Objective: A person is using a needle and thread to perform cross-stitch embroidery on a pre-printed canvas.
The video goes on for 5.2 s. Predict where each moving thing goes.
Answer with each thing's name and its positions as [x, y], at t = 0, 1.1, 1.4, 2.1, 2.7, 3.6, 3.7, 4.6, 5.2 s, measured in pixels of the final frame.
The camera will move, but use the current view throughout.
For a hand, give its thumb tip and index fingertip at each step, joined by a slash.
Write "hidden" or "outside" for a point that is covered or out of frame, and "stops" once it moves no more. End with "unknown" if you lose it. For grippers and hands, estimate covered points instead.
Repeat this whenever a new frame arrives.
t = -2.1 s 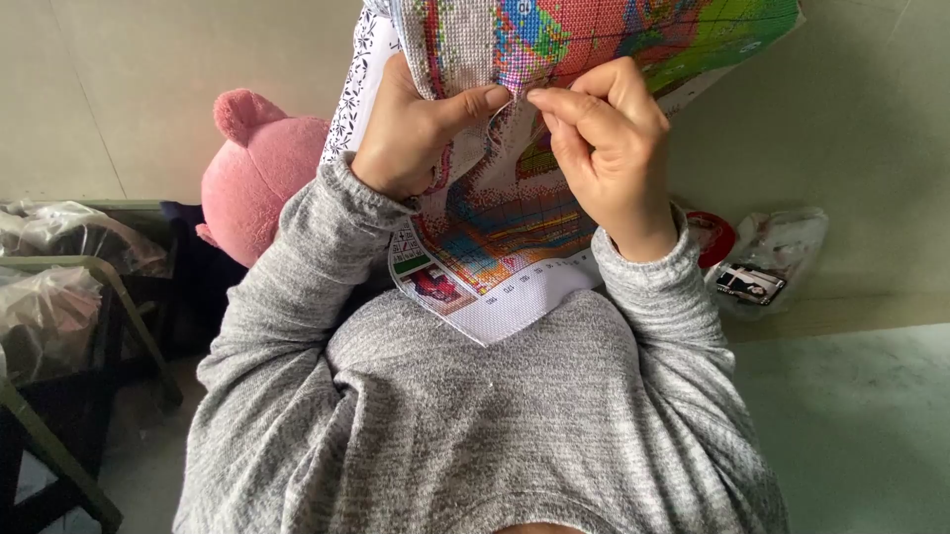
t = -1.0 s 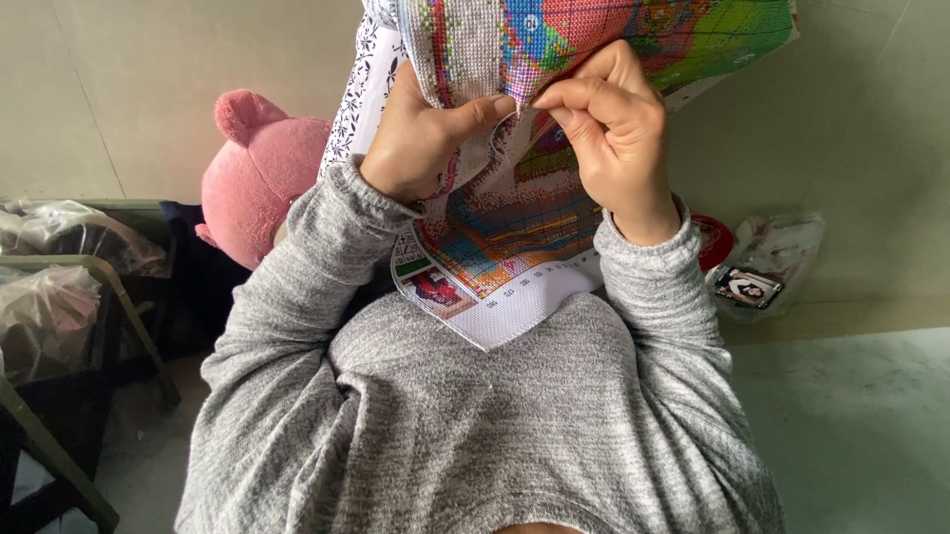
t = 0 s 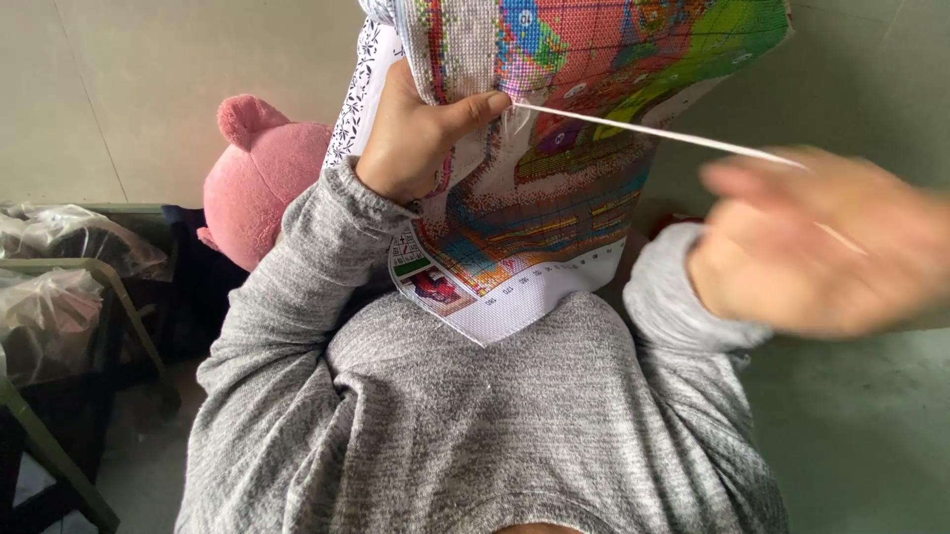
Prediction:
needle with white thread: [742, 151] [521, 102] [527, 103] [531, 103] [511, 96] [630, 250] [624, 166] [519, 94] [523, 94]
left hand: [507, 99]/[495, 59] [511, 97]/[499, 53] [512, 101]/[504, 57] [515, 100]/[505, 58] [524, 97]/[516, 63] [496, 85]/[487, 44] [494, 88]/[489, 50] [495, 90]/[494, 55] [497, 95]/[500, 56]
right hand: [852, 223]/[783, 228] [546, 117]/[534, 98] [542, 103]/[538, 100] [550, 93]/[541, 96] [524, 101]/[516, 90] [843, 273]/[823, 280] [700, 132]/[681, 146] [545, 105]/[531, 87] [540, 96]/[535, 88]

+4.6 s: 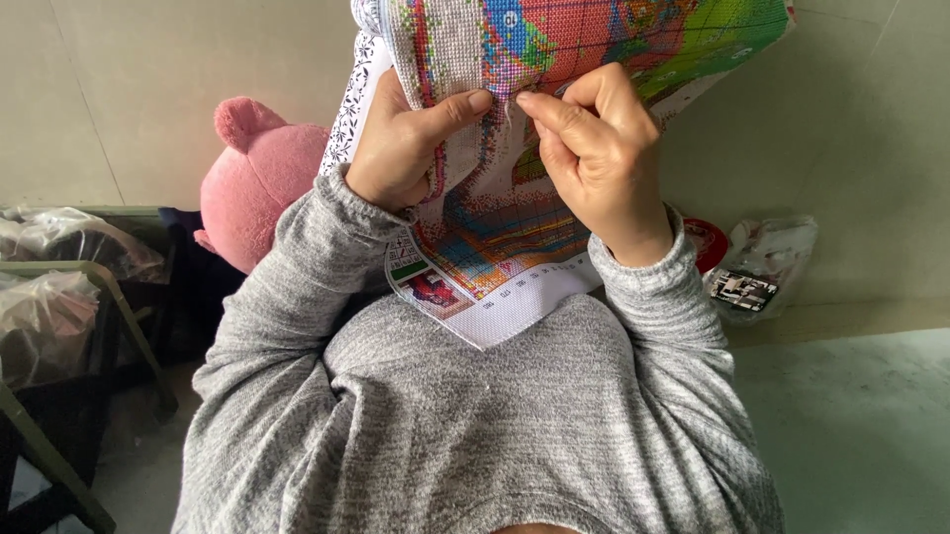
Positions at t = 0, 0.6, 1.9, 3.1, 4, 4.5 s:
needle with white thread: [514, 98] [517, 98] [531, 103] [532, 108] [534, 117] [530, 117]
left hand: [489, 94]/[489, 59] [491, 99]/[495, 60] [512, 114]/[502, 69] [515, 116]/[506, 76] [486, 87]/[508, 73] [498, 129]/[496, 89]
right hand: [540, 109]/[525, 91] [534, 100]/[529, 92] [543, 82]/[534, 91] [539, 86]/[535, 94] [534, 97]/[532, 103] [531, 97]/[534, 99]

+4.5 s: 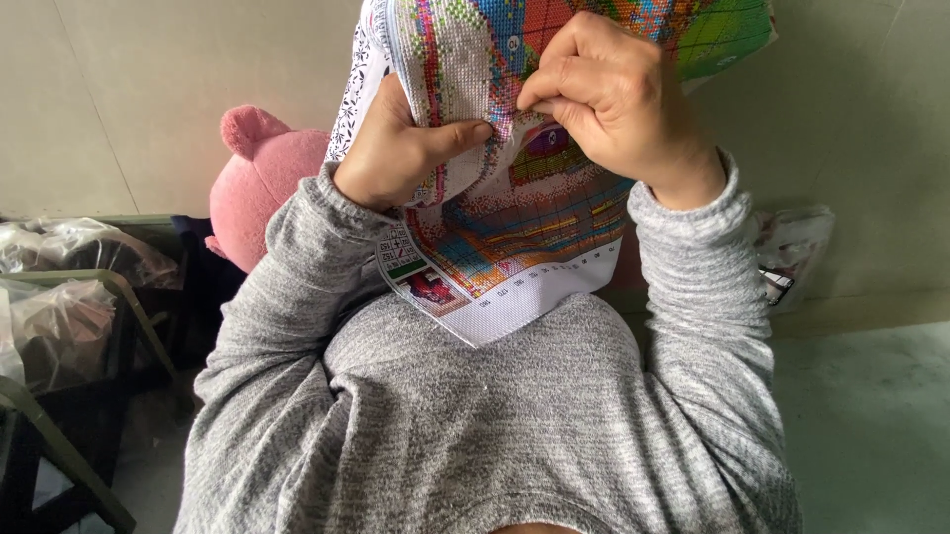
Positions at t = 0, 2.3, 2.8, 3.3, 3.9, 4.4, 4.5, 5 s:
needle with white thread: [521, 113] [592, 101] [543, 40] [510, 109] [509, 98] [518, 100] stops
left hand: [490, 126]/[488, 86] [490, 114]/[489, 84] [463, 84]/[465, 58] [487, 96]/[488, 71] [490, 101]/[490, 74] [499, 99]/[498, 71] stops
right hand: [521, 93]/[524, 95] [620, 100]/[619, 103] [556, 42]/[553, 48] [526, 113]/[520, 107] [536, 109]/[518, 95] [539, 90]/[525, 96] stops

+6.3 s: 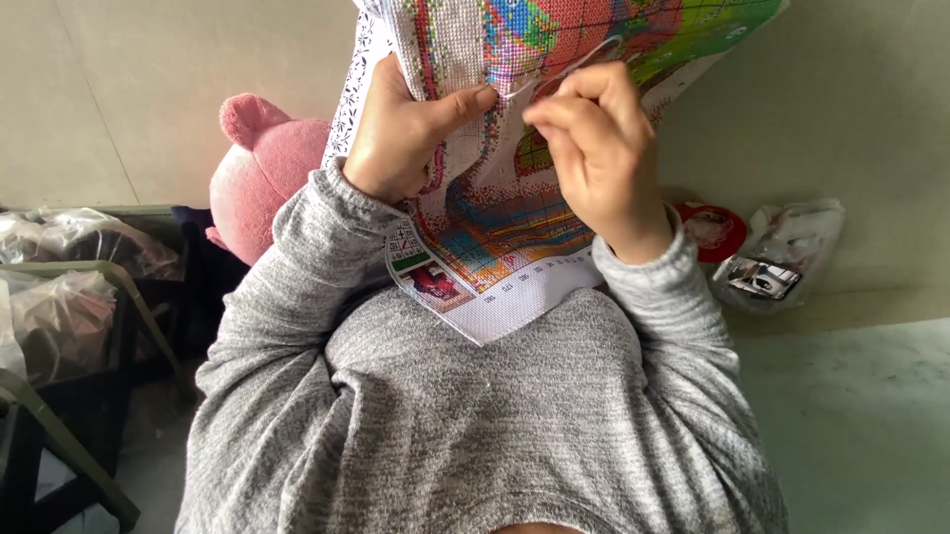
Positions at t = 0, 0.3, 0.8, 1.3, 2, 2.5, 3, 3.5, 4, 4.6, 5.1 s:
needle with white thread: [531, 98] [515, 96] [515, 98] [520, 97] [513, 100] [744, 95] [529, 119] [504, 94] [509, 94] [515, 93] [504, 90]
right hand: [545, 109]/[539, 109] [537, 102]/[521, 86] [541, 105]/[525, 92] [541, 85]/[530, 94] [521, 100]/[525, 87] [878, 191]/[789, 185] [560, 119]/[552, 118] [533, 104]/[516, 87] [528, 93]/[521, 94] [535, 79]/[524, 91] [520, 94]/[514, 87]

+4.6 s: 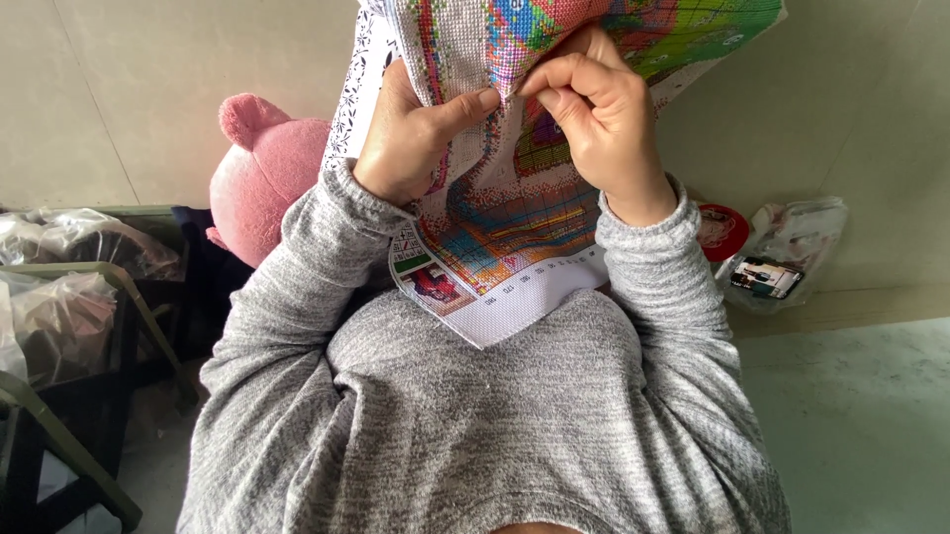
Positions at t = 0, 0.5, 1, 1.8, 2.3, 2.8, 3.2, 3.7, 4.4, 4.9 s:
needle with white thread: [517, 93] [506, 91] [744, 84] [504, 100] [508, 100] [515, 101] [516, 102] [494, 100] [628, 89] [504, 106]
left hand: [501, 91]/[497, 57] [507, 95]/[503, 66] [487, 89]/[483, 57] [493, 100]/[491, 72] [496, 103]/[494, 72] [499, 100]/[497, 68] [497, 101]/[488, 61] [499, 102]/[494, 70] [485, 101]/[477, 57] [493, 106]/[488, 77]
right hand: [537, 80]/[526, 92] [522, 95]/[516, 88] [883, 187]/[821, 184] [527, 113]/[515, 94] [538, 108]/[517, 100] [540, 91]/[527, 98] [536, 89]/[526, 100] [507, 108]/[500, 99] [684, 128]/[693, 130] [531, 113]/[514, 98]

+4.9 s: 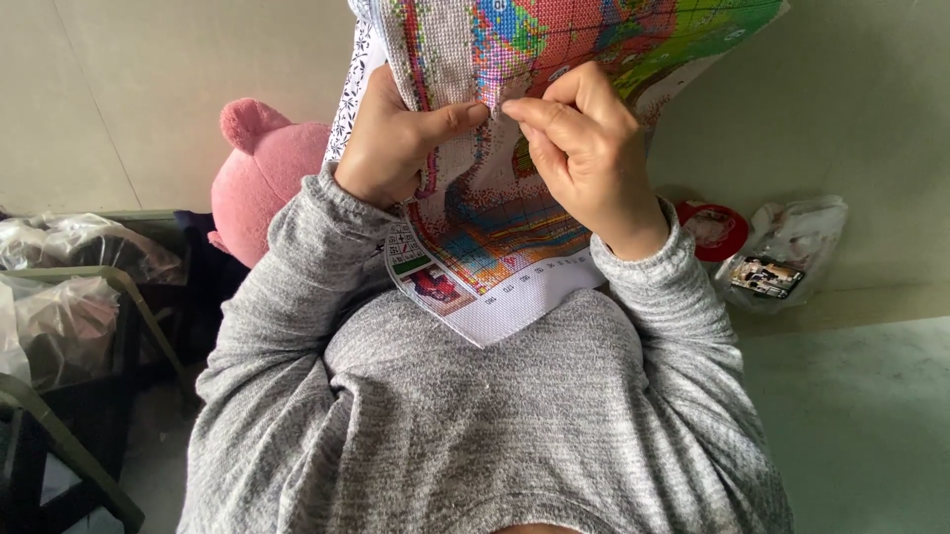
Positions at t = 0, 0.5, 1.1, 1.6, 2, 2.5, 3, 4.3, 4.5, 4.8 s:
needle with white thread: [500, 108] [501, 105] [509, 107] [509, 107] [508, 107] [509, 107] [487, 103] [772, 257] [759, 215] [748, 82]
left hand: [490, 109]/[484, 79] [492, 110]/[487, 77] [493, 106]/[488, 77] [495, 103]/[490, 78] [494, 104]/[485, 72] [497, 105]/[490, 73] [501, 103]/[496, 76] [491, 109]/[486, 79] [490, 107]/[487, 77] [450, 77]/[438, 45]
right hand: [527, 115]/[510, 100] [533, 115]/[512, 100] [532, 97]/[519, 105] [534, 98]/[520, 105] [535, 99]/[520, 106] [525, 99]/[521, 103] [498, 105]/[495, 109] outside/[871, 367] outside/[872, 284] outside/[931, 90]

